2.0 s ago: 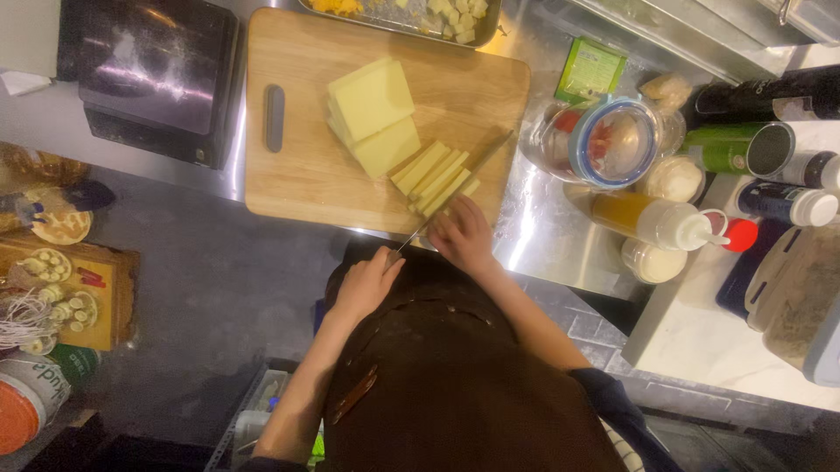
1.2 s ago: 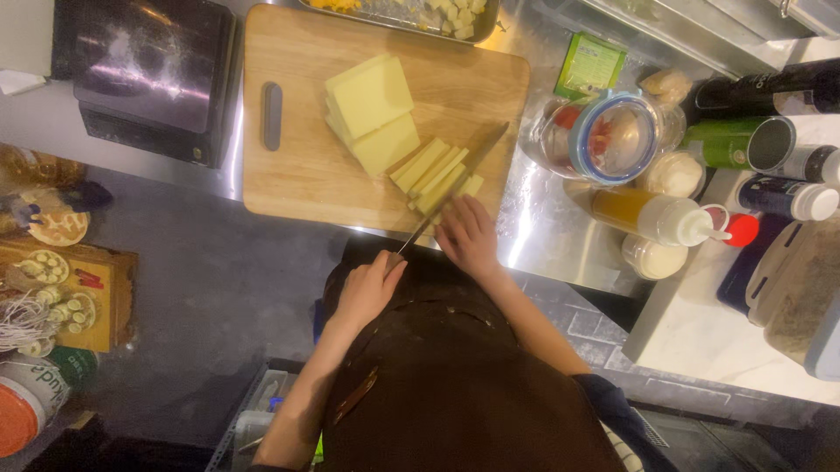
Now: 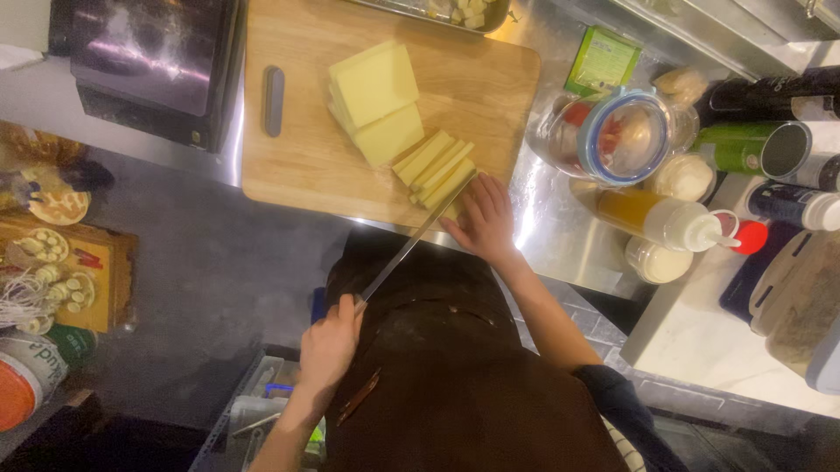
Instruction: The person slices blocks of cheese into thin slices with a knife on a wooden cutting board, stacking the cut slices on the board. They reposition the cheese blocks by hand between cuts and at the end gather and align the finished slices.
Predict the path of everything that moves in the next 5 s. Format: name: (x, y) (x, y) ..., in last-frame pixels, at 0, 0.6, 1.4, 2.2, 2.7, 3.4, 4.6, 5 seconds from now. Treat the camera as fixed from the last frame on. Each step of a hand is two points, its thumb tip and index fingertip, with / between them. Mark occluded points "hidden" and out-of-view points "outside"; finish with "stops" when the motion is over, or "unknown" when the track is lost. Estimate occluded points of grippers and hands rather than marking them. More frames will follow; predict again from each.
long knife with wooden handle: (399, 258) (371, 295) (390, 269) (397, 257) (346, 188) (324, 210) (381, 192) (402, 174)
bunch of cheese sticks: (437, 170) (437, 170) (437, 170) (437, 170) (439, 171) (433, 175) (482, 124) (477, 126)
left hand: (362, 310)/(347, 309) (333, 358)/(318, 351) (355, 321)/(342, 315) (359, 310)/(346, 303) (319, 276)/(312, 267) (304, 284)/(297, 279) (351, 258)/(339, 255) (381, 235)/(366, 237)
right hand: (443, 218)/(462, 191) (443, 216)/(461, 191) (444, 218)/(454, 198) (458, 210)/(473, 182) (463, 203)/(472, 152) (459, 210)/(410, 150) (497, 141)/(552, 113) (513, 132)/(539, 107)

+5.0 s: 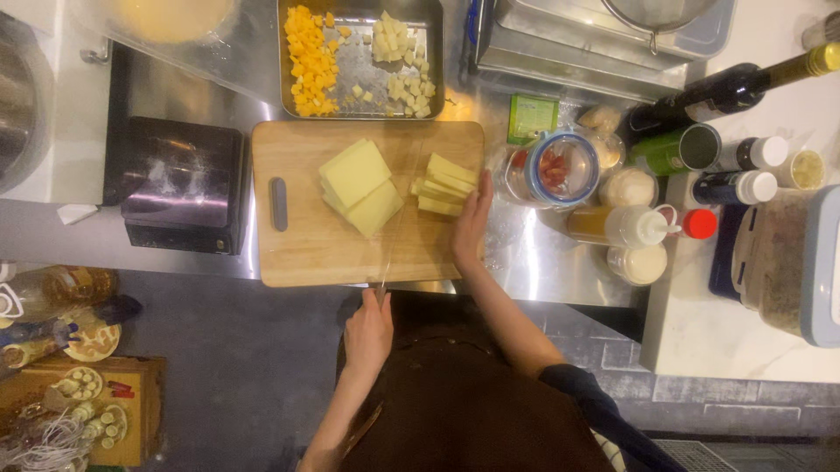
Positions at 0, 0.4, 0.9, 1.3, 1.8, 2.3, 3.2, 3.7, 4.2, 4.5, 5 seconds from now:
long knife with wooden handle: (395, 240) (393, 235) (401, 252) (403, 247) (394, 242) (392, 243) (362, 259) (301, 233) (285, 207) (287, 223) (287, 223)
bunch of cheese sticks: (445, 186) (444, 188) (449, 188) (451, 189) (448, 188) (444, 187) (442, 156) stops
left hand: (387, 297)/(375, 302) (386, 292)/(372, 293) (390, 303)/(378, 299) (397, 298)/(383, 293) (389, 298)/(377, 299) (385, 298)/(374, 297) (359, 330)/(349, 321) (306, 296)/(285, 289) (320, 212)/(313, 194) (359, 194)/(345, 182) (381, 227)/(346, 210)
right hand: (475, 184)/(492, 160) (461, 191)/(488, 162) (438, 220)/(448, 154) (481, 178)/(491, 150) (433, 209)/(470, 155) (437, 226)/(448, 160) (401, 210)/(397, 133) (376, 195)/(341, 149) (358, 170)/(338, 151) (382, 224)/(351, 205) (385, 208)/(394, 167)

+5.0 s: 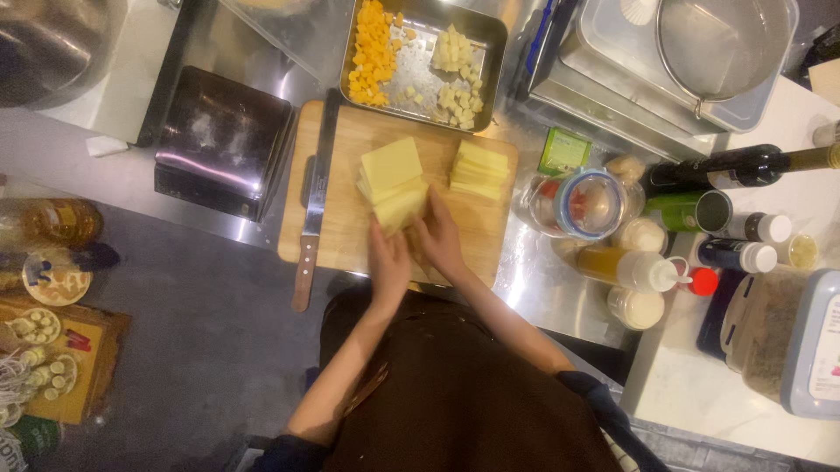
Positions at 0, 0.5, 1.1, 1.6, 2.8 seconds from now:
stack of pale cheese slices: (400, 210) (426, 232) stops
stack of pale cheese slices: (391, 165) (391, 165) (391, 165) (395, 161) (419, 226)
left hand: (403, 225)/(372, 202) (411, 244)/(409, 219) (416, 233)/(411, 205) (410, 178)/(383, 120) (420, 237)/(402, 211)
right hand: (411, 207)/(428, 170) (433, 240)/(435, 200) (433, 238)/(427, 215) (430, 238)/(424, 215) (429, 245)/(434, 196)

